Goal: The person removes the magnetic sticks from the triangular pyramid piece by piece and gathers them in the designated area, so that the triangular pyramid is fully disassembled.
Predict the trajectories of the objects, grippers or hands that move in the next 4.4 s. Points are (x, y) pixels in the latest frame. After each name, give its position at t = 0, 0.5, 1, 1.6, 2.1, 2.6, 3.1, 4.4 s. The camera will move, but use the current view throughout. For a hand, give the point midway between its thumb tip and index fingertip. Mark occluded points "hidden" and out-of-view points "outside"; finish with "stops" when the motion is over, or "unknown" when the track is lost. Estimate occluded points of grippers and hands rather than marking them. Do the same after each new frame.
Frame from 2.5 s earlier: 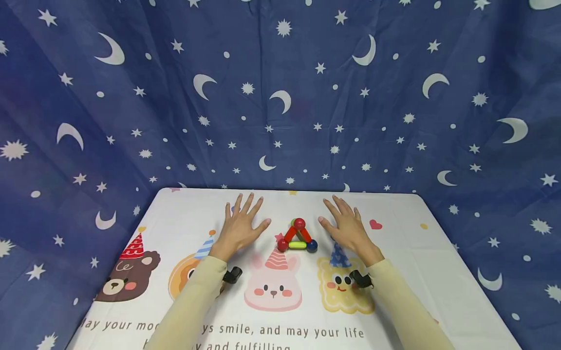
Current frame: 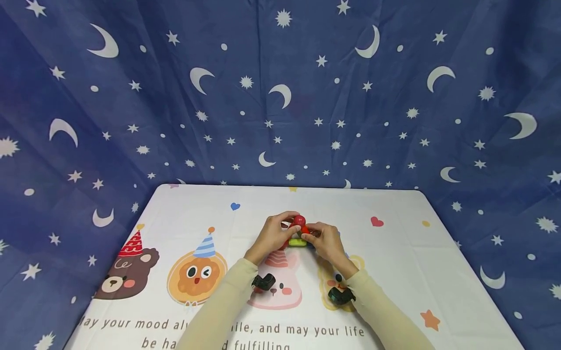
red magnetic ball: (300, 221) (296, 219) (290, 216) (278, 215) (266, 220) (264, 230) (270, 234) (270, 234)
red magnetic ball: (282, 244) (282, 244) (282, 244) (282, 244) (280, 247) (288, 251) (295, 250) (295, 250)
blue magnetic ball: (311, 243) (311, 243) (311, 243) (311, 243) (308, 239) (313, 237) (319, 235) hidden
red magnetic stick: (305, 230) (308, 229) (314, 231) (319, 233) (322, 236) (327, 234) (333, 235) hidden
red magnetic stick: hidden (287, 235) (285, 232) (279, 230) (273, 234) (276, 240) (282, 242) (282, 242)
left hand: (298, 221) (296, 219) (289, 216) (279, 214) (267, 220) (265, 232) (269, 235) (270, 235)
right hand: (302, 231) (305, 230) (310, 232) (315, 234) (320, 237) (327, 235) (333, 236) (307, 229)

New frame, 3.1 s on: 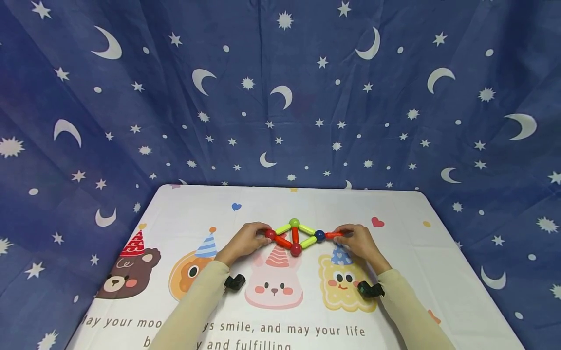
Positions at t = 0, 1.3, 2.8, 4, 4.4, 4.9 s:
right hand: (334, 236) (308, 230) (278, 240) (281, 234) (280, 228) (277, 231)

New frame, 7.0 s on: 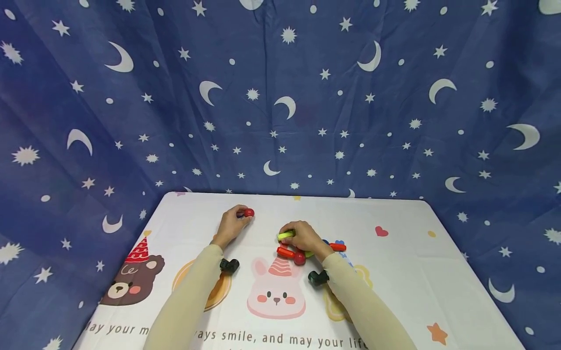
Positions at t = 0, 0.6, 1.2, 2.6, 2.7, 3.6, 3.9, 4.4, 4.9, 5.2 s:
lime green magnetic stick: (286, 235) (286, 236) (286, 235) (288, 236) (288, 235) (281, 233) (275, 233) (261, 233) (246, 236) (245, 237)
left hand: (249, 213) (247, 211) (243, 214) (282, 233) (283, 234) (281, 235) (275, 235) (261, 234) (246, 236) (244, 237)
right hand: (280, 238) (280, 237) (281, 238) (295, 230) stops

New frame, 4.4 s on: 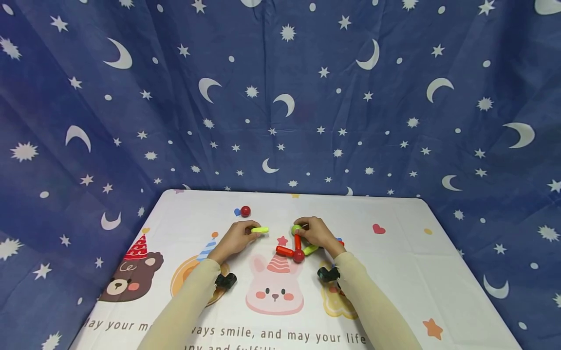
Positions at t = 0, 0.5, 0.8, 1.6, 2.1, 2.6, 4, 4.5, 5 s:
lime green magnetic stick: (259, 230) (245, 233) stops
left hand: (260, 231) (244, 233) (242, 235) (249, 229) (270, 238) (284, 248) stops
right hand: (293, 228) (293, 228) (293, 228) (294, 229) (293, 228) (294, 228) (298, 248) (295, 256) (295, 256)

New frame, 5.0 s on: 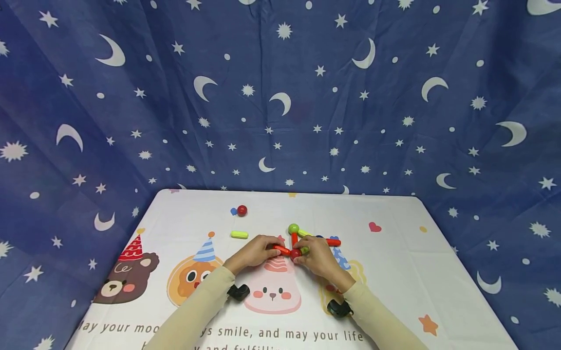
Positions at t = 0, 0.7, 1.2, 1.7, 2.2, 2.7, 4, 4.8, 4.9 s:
red magnetic stick: (282, 250) (271, 251) (253, 247) (242, 246) (238, 241) stops
left hand: (281, 251) (271, 252) (253, 248) (242, 246) (238, 241) (239, 236) (284, 247) (294, 252) (294, 252)

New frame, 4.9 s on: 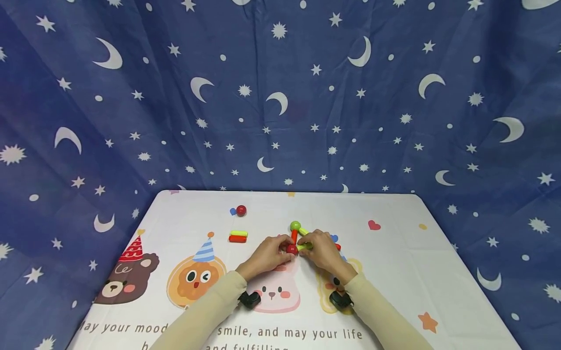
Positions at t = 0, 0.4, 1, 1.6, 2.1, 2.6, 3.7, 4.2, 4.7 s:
red magnetic ball: (291, 250) (291, 249) (288, 247) (287, 245) (285, 248) (269, 238) (231, 213) stops
left hand: (293, 251) (292, 250) (289, 248) (287, 246) (286, 248) (269, 239) (232, 214) stops
right hand: (297, 250) (297, 250) (294, 238) (289, 238) stops

